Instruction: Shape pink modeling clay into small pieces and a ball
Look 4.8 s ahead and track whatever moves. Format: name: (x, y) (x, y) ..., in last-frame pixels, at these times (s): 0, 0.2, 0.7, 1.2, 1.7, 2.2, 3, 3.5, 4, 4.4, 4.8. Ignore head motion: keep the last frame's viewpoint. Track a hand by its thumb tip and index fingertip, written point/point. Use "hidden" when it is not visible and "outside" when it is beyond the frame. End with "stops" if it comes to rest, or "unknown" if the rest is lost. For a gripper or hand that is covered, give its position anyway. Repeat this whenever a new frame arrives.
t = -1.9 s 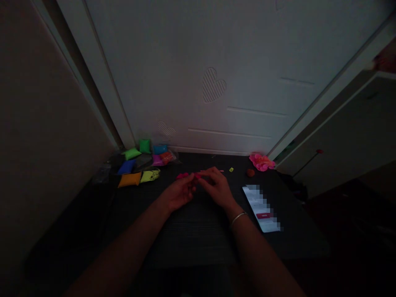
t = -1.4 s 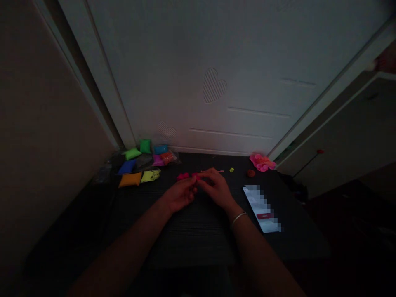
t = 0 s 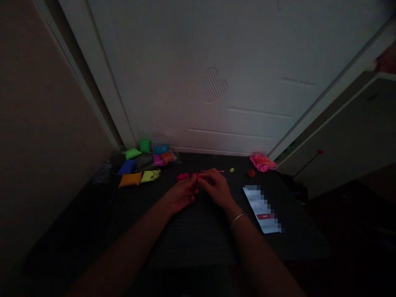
large pink clay lump: (183, 177) (183, 177) (183, 177) (183, 177) (183, 177) (183, 177) (183, 177) (183, 177) (184, 176) (188, 171) (195, 177)
left hand: (196, 176)/(199, 180) (196, 177)/(198, 179) (197, 177)/(198, 180) (197, 178)/(199, 181) (197, 176)/(199, 180) (198, 178)/(199, 180) (197, 179)/(198, 180) (199, 181)/(199, 177) (187, 176)/(186, 167) (194, 175)/(193, 167) (196, 176)/(197, 174)
right hand: (199, 181)/(197, 176) (199, 182)/(196, 176) (198, 183)/(195, 176) (198, 183)/(196, 179) (199, 183)/(196, 178) (199, 182)/(198, 176) (201, 182)/(198, 178) (202, 183)/(199, 173) (208, 174)/(206, 171) (202, 178)/(199, 172) (201, 180)/(195, 172)

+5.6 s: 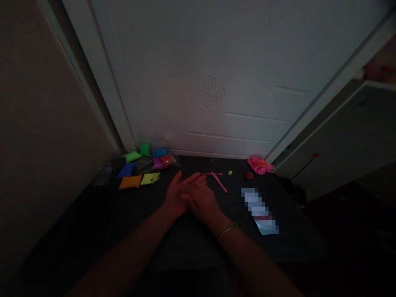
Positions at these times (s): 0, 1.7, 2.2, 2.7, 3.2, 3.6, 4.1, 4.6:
left hand: (183, 172)/(199, 173) (185, 177)/(195, 167) (186, 177)/(200, 170) (190, 179)/(201, 171) (189, 180)/(198, 171) (188, 177)/(198, 169) (186, 176)/(198, 168) (182, 173)/(194, 165)
right hand: (183, 195)/(180, 191) (168, 187)/(170, 163) (164, 189)/(165, 164) (168, 187)/(170, 163) (170, 188)/(171, 164) (168, 186)/(169, 163) (171, 183)/(173, 161) (173, 183)/(174, 162)

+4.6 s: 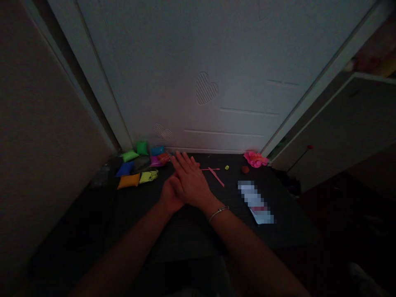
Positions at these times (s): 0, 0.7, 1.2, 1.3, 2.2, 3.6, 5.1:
large pink clay lump: hidden hidden (182, 180) (182, 180) (190, 178) (190, 176) (193, 188)
left hand: (179, 169)/(191, 161) (186, 172)/(195, 165) (176, 168)/(191, 171) (177, 168)/(192, 171) (188, 168)/(197, 174) (194, 179)/(194, 174) (192, 175)/(201, 175)

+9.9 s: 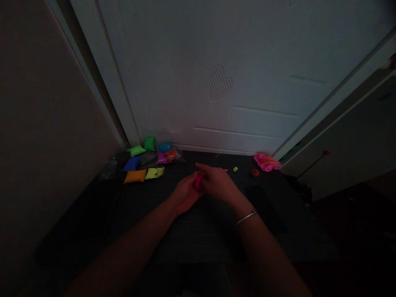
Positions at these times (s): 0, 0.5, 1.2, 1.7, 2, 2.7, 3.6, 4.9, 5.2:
large pink clay lump: (199, 182) (197, 179) (187, 169) (193, 177) (193, 177) (195, 170) (183, 172) (195, 177) (195, 180)
left hand: (197, 173)/(205, 172) (195, 171)/(203, 168) (194, 170)/(184, 155) (205, 183)/(204, 173) (207, 186)/(205, 167) (197, 170)/(198, 164) (181, 162)/(185, 160) (192, 168)/(198, 169) (194, 171)/(197, 173)
right hand: (204, 180)/(194, 164) (201, 179)/(196, 163) (203, 169)/(197, 173) (197, 176)/(194, 176) (199, 172)/(192, 175) (195, 176)/(194, 178) (186, 186)/(183, 175) (197, 178)/(194, 173) (197, 179)/(194, 171)

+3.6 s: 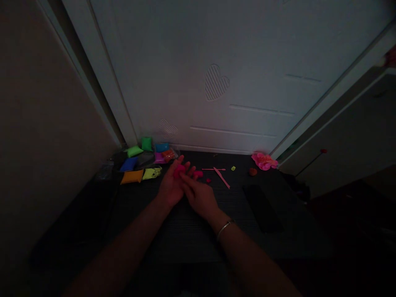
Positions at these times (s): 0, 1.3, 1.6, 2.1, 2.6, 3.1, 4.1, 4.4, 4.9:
large pink clay lump: (180, 172) (192, 177) (192, 180) (193, 180) (192, 180) (193, 181) (190, 177) stops
left hand: (178, 161)/(182, 160) (189, 168)/(195, 168) (191, 171)/(194, 173) (192, 172)/(196, 172) (189, 169)/(197, 170) (193, 170)/(202, 173) (188, 169)/(196, 170) (186, 165)/(199, 170) (186, 165)/(197, 168)
right hand: (183, 186)/(179, 174) (194, 178)/(191, 172) (194, 179)/(191, 170) (195, 177)/(192, 172) (193, 176)/(192, 174) (194, 180)/(193, 177) (193, 180)/(194, 167) (187, 189)/(189, 171) (185, 192)/(186, 172)

